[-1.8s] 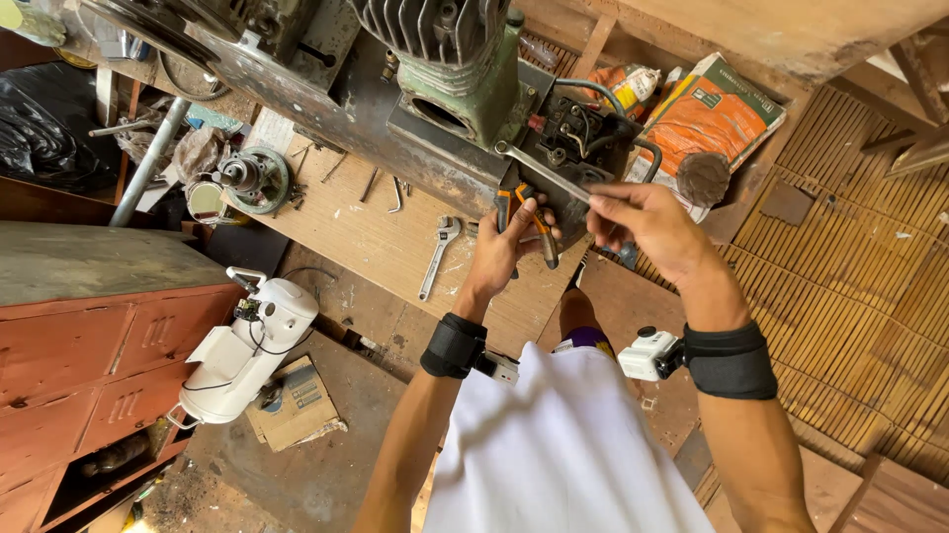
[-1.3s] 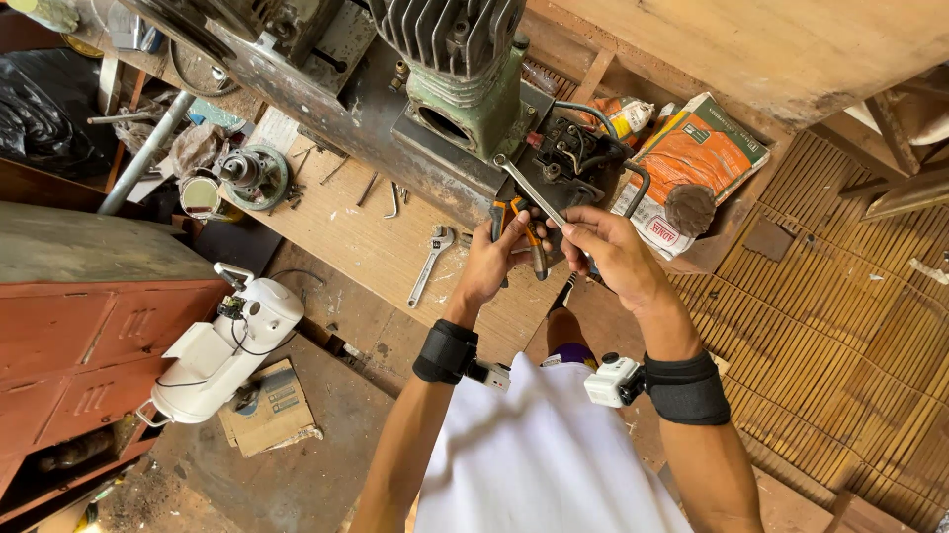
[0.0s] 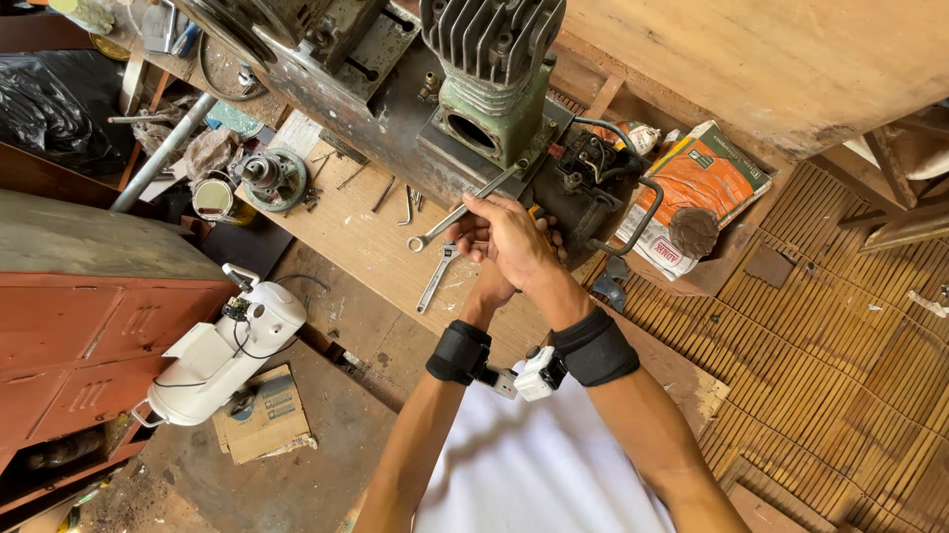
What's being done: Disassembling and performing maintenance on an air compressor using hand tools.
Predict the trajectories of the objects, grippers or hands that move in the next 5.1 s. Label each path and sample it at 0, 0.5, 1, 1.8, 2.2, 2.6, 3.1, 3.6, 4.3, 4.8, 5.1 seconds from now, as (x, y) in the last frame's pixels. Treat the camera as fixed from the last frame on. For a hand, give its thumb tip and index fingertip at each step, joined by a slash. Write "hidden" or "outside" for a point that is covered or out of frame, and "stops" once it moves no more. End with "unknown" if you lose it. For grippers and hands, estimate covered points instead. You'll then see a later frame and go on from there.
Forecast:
silver double-ended ring wrench: (464, 209) (445, 176) (468, 211) (575, 204) (575, 206) (551, 233) (499, 235) (479, 221) (515, 229) (579, 215) (584, 202)
left hand: (541, 238)/(548, 219) (531, 230)/(549, 221) (531, 234)/(550, 222) (538, 222)/(551, 221) (536, 222)/(549, 222) (532, 221)/(544, 222) (519, 260)/(523, 235) (530, 250)/(537, 236) (528, 266)/(534, 228) (538, 225)/(553, 224) (540, 223)/(552, 224)
right hand: (470, 194)/(465, 218) (453, 165)/(433, 183) (461, 202)/(459, 222) (620, 223)/(601, 244) (611, 223)/(591, 235) (590, 246)/(568, 243) (494, 244)/(483, 244) (475, 217)/(466, 224) (508, 235)/(499, 249) (613, 235)/(590, 241) (628, 212)/(616, 229)

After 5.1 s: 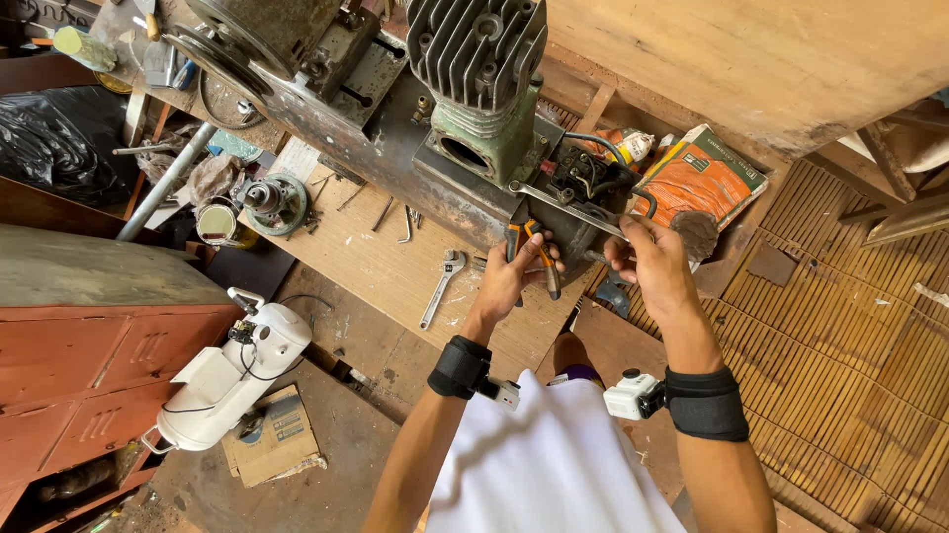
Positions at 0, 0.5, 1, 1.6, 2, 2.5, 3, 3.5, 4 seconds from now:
silver double-ended ring wrench: (578, 213) (563, 228) (571, 221) (552, 227) (524, 234) (503, 223) (470, 247) (458, 226) (461, 227)
left hand: (536, 236)/(549, 236) (534, 237)/(549, 235) (535, 238)/(548, 235) (534, 238)/(548, 236) (533, 241)/(548, 239) (530, 245)/(540, 237) (531, 248)/(549, 239) (545, 263)/(541, 232) (542, 263)/(540, 229)
right hand: (622, 222)/(611, 239) (592, 253)/(576, 244) (600, 236)/(580, 241) (578, 254)/(568, 262) (539, 258)/(529, 277) (507, 245)/(497, 256) (468, 246)/(467, 240) (458, 220)/(455, 215) (463, 222)/(460, 220)

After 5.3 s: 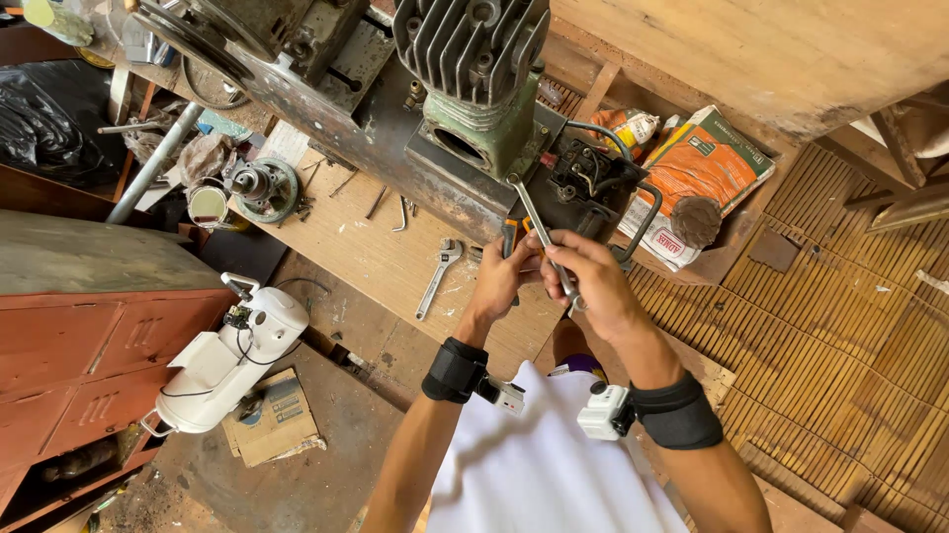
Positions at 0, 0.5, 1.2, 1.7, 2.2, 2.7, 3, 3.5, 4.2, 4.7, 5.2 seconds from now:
silver double-ended ring wrench: (544, 238) (573, 211) (575, 221) (551, 246) (486, 257) (475, 250) (473, 243) (486, 250) (577, 220) (569, 225) (490, 303)
left hand: (528, 236)/(538, 244) (532, 233)/(545, 233) (532, 234)/(545, 233) (533, 234)/(542, 241) (501, 281)/(526, 256) (525, 262)/(544, 242) (535, 279)/(531, 254) (522, 280)/(540, 250) (536, 238)/(549, 238) stops
right hand: (554, 246)/(533, 246) (617, 225)/(607, 227) (601, 230)/(584, 241) (564, 275)/(552, 270) (480, 274)/(476, 280) (466, 262)/(463, 265) (464, 254)/(456, 260) (476, 264)/(478, 272) (622, 236)/(598, 250) (618, 245)/(596, 255) (519, 331)/(494, 318)

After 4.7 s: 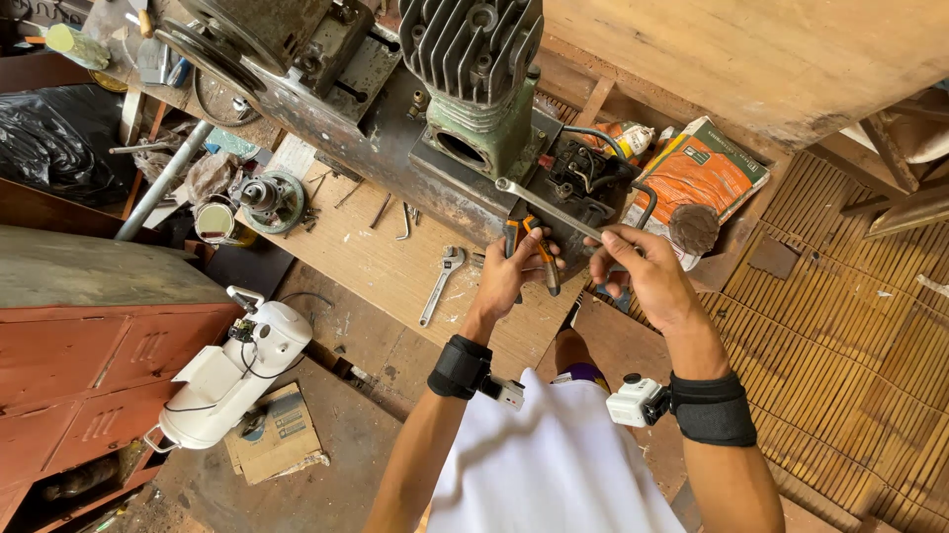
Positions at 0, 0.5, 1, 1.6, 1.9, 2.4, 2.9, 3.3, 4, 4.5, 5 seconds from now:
silver double-ended ring wrench: (564, 218) (487, 291) (489, 260) (461, 230) (459, 224) (449, 212) (460, 230) (470, 235) (466, 229) (462, 226) (450, 213)
left hand: (535, 232)/(548, 233) (534, 231)/(545, 234) (534, 271)/(542, 238) (536, 256)/(540, 234) (538, 256)/(540, 235) (537, 246)/(537, 229) (534, 259)/(535, 238) (532, 266)/(536, 248) (534, 264)/(537, 240) (534, 267)/(536, 244) (532, 250)/(531, 226)
right hand: (610, 235)/(589, 246) (516, 318)/(492, 306) (494, 274)/(485, 279) (471, 218)/(461, 240) (468, 213)/(456, 232) (463, 202)/(446, 218) (470, 217)/(462, 235) (476, 224)/(462, 239) (474, 218)/(459, 233) (470, 216)/(463, 229) (460, 205)/(448, 225)

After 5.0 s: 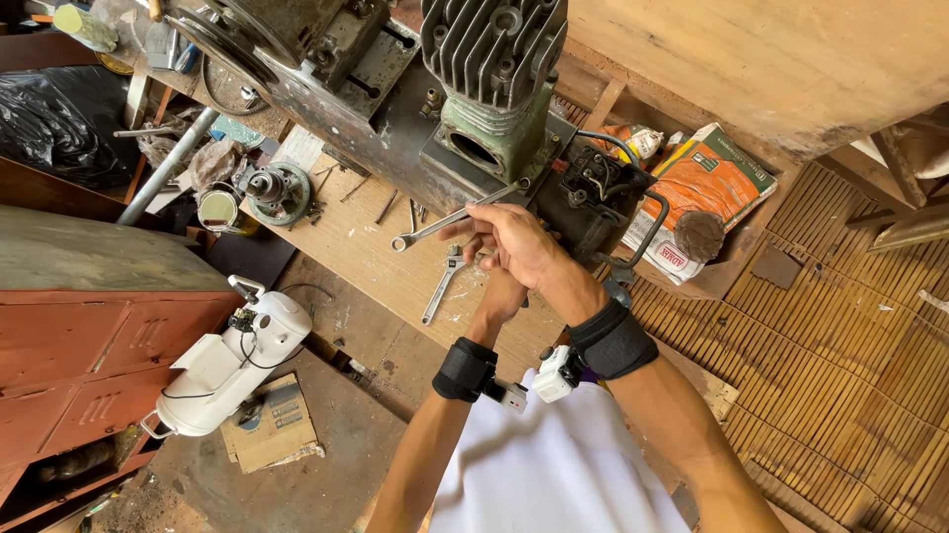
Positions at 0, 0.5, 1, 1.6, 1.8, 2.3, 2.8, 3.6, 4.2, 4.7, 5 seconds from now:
silver double-ended ring wrench: (461, 213) (459, 212) (462, 220) (529, 247) (560, 242) (581, 217) (586, 217) (537, 249) (503, 235) (501, 223) (485, 216)
orange and black handled pliers: hidden hidden hidden (520, 231) (528, 236) (533, 244) (541, 246) (539, 224) (558, 247) (559, 244) (550, 238)
left hand: (541, 253)/(541, 228) (538, 252)/(540, 232) (532, 258)/(527, 235) (531, 253)/(530, 244) (538, 238)/(545, 251) (537, 235)/(551, 235) (547, 237)/(559, 238) (544, 242)/(551, 235) (559, 268)/(575, 260) (565, 269)/(576, 257) (547, 263)/(558, 251)
right hand: (473, 205)/(459, 225) (477, 198)/(458, 217) (476, 208)/(461, 223) (526, 237)/(514, 252) (568, 245)/(546, 249) (621, 230)/(608, 231) (616, 232)/(593, 239) (538, 253)/(522, 264) (502, 233)/(488, 239) (500, 217)/(485, 224) (485, 208)/(473, 216)

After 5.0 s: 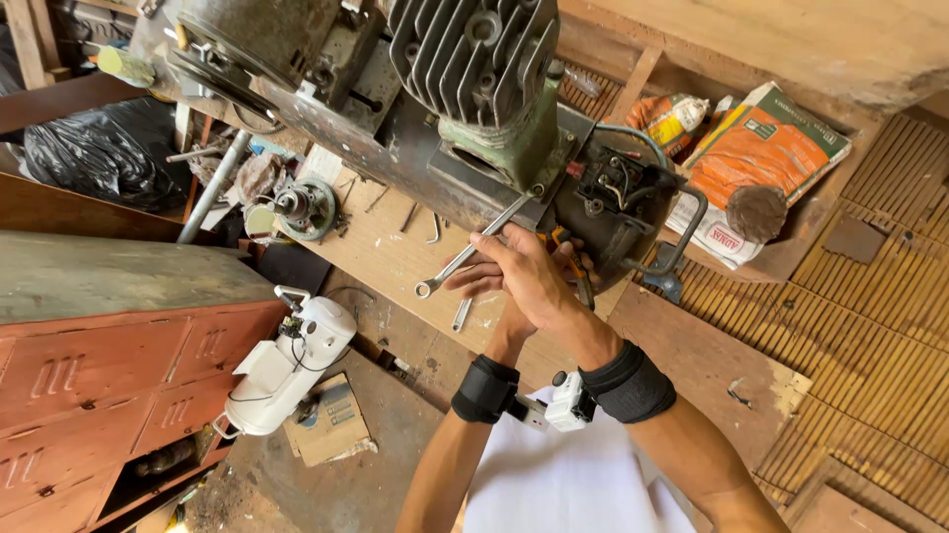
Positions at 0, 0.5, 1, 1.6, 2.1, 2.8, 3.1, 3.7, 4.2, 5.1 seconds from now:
silver double-ended ring wrench: (480, 240) (469, 232) (468, 232) (462, 229) (467, 228) (544, 259) (577, 242) (594, 217) (595, 229) (509, 271)
orange and black handled pliers: (562, 249) (565, 247) (559, 245) (558, 246) (560, 244) (542, 241) (551, 252) (551, 253) (551, 250) (545, 237)
left hand: (559, 277)/(572, 262) (480, 300)/(496, 287) (465, 307)/(483, 294) (451, 300)/(469, 289) (558, 249)/(574, 241) (541, 257)/(548, 266) (555, 245)/(568, 248) (556, 243)/(571, 241) (556, 240)/(571, 238) (520, 264)/(553, 249)
right hand: (478, 232)/(469, 240) (469, 226)/(463, 234) (469, 225)/(465, 237) (468, 222)/(453, 230) (475, 219)/(456, 226) (542, 256)/(525, 266) (588, 256)/(565, 255) (646, 231)/(632, 229) (634, 247)/(606, 252) (498, 291)/(501, 294)

